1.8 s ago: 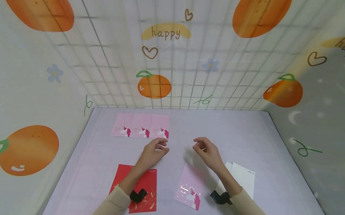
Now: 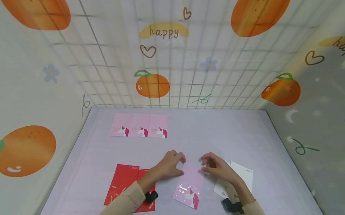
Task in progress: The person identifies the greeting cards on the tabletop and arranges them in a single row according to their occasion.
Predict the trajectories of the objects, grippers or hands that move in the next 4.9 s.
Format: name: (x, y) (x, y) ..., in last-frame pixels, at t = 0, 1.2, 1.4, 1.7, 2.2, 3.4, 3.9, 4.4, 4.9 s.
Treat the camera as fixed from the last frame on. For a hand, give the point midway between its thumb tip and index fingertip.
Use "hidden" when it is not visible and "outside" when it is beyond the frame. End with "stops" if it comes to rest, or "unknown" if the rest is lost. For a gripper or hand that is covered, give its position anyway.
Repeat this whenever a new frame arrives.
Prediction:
pink unicorn greeting card: (189, 185) (189, 185) (190, 185) (191, 183) (191, 176) (193, 165) (187, 154) (185, 149) (184, 146)
right hand: (201, 164) (198, 168) (197, 166) (198, 165) (200, 159) (203, 148) (201, 149) (195, 155) (194, 152)

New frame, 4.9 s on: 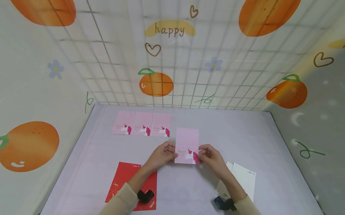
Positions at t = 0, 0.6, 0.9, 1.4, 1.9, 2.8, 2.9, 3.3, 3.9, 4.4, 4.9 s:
pink unicorn greeting card: (187, 146) (182, 127) (180, 123) stops
left hand: (176, 151) (171, 132) (169, 127) (170, 128) (170, 129) (164, 132) (162, 134) (159, 141) (169, 143) (186, 145) (205, 152)
right hand: (197, 152) (191, 133) (188, 128) (187, 127) (188, 128) (190, 130) (190, 131) (191, 137) (201, 140) (216, 144) (234, 153)

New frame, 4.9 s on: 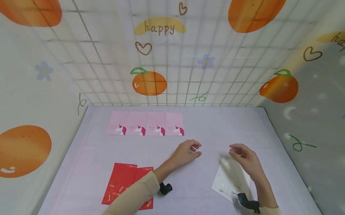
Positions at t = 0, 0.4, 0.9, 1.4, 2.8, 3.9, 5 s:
white diamond greeting card: (237, 180) (237, 180) (237, 180) (234, 177) (234, 177) (235, 170) (234, 164)
left hand: (200, 149) (215, 153) (230, 160) (231, 164) (229, 166) (227, 170) (222, 165)
right hand: (229, 149) (245, 155) (254, 169) (250, 172) (245, 167) (248, 160) (244, 160)

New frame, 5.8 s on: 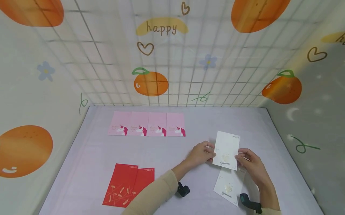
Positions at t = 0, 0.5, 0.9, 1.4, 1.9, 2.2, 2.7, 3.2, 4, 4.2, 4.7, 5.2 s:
white diamond greeting card: (226, 150) (210, 135) (203, 125) (198, 122) (196, 124) stops
left hand: (214, 151) (199, 137) (192, 128) (187, 126) (187, 128) (187, 128) (187, 127) (188, 128) (199, 135) (201, 137) (207, 143) (218, 153)
right hand: (235, 153) (219, 137) (212, 127) (206, 124) (205, 125) (205, 125) (205, 125) (206, 124) (218, 131) (222, 134) (233, 144) (239, 148)

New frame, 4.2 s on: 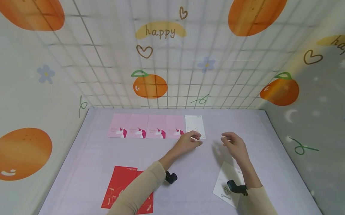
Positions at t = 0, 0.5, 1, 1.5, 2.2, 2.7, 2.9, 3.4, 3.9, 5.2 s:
white diamond greeting card: (227, 184) (227, 184) (227, 184) (227, 184) (230, 183) (231, 184) (230, 184) (232, 180) (231, 170) (216, 154)
left hand: (200, 139) (206, 145) (217, 155) (223, 166) (221, 168) (220, 169) (220, 169) (223, 166) (221, 167) (204, 155)
right hand: (221, 136) (232, 146) (238, 150) (239, 151) (239, 155) (237, 169) (236, 169) (238, 166) (241, 158) (227, 149)

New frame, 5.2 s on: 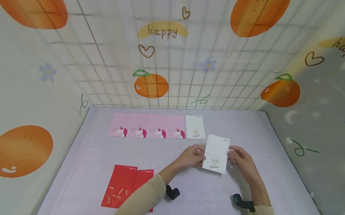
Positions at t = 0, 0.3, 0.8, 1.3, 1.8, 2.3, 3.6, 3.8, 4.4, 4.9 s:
white diamond greeting card: (216, 154) (209, 147) (206, 144) (211, 134) (214, 124) stops
left hand: (204, 155) (197, 150) (195, 148) (199, 137) (203, 128) (207, 131) (205, 132) (201, 132) (183, 136) (166, 145)
right hand: (227, 149) (220, 150) (216, 151) (220, 140) (224, 129) (224, 129) (225, 129) (223, 127) (209, 132) (192, 138)

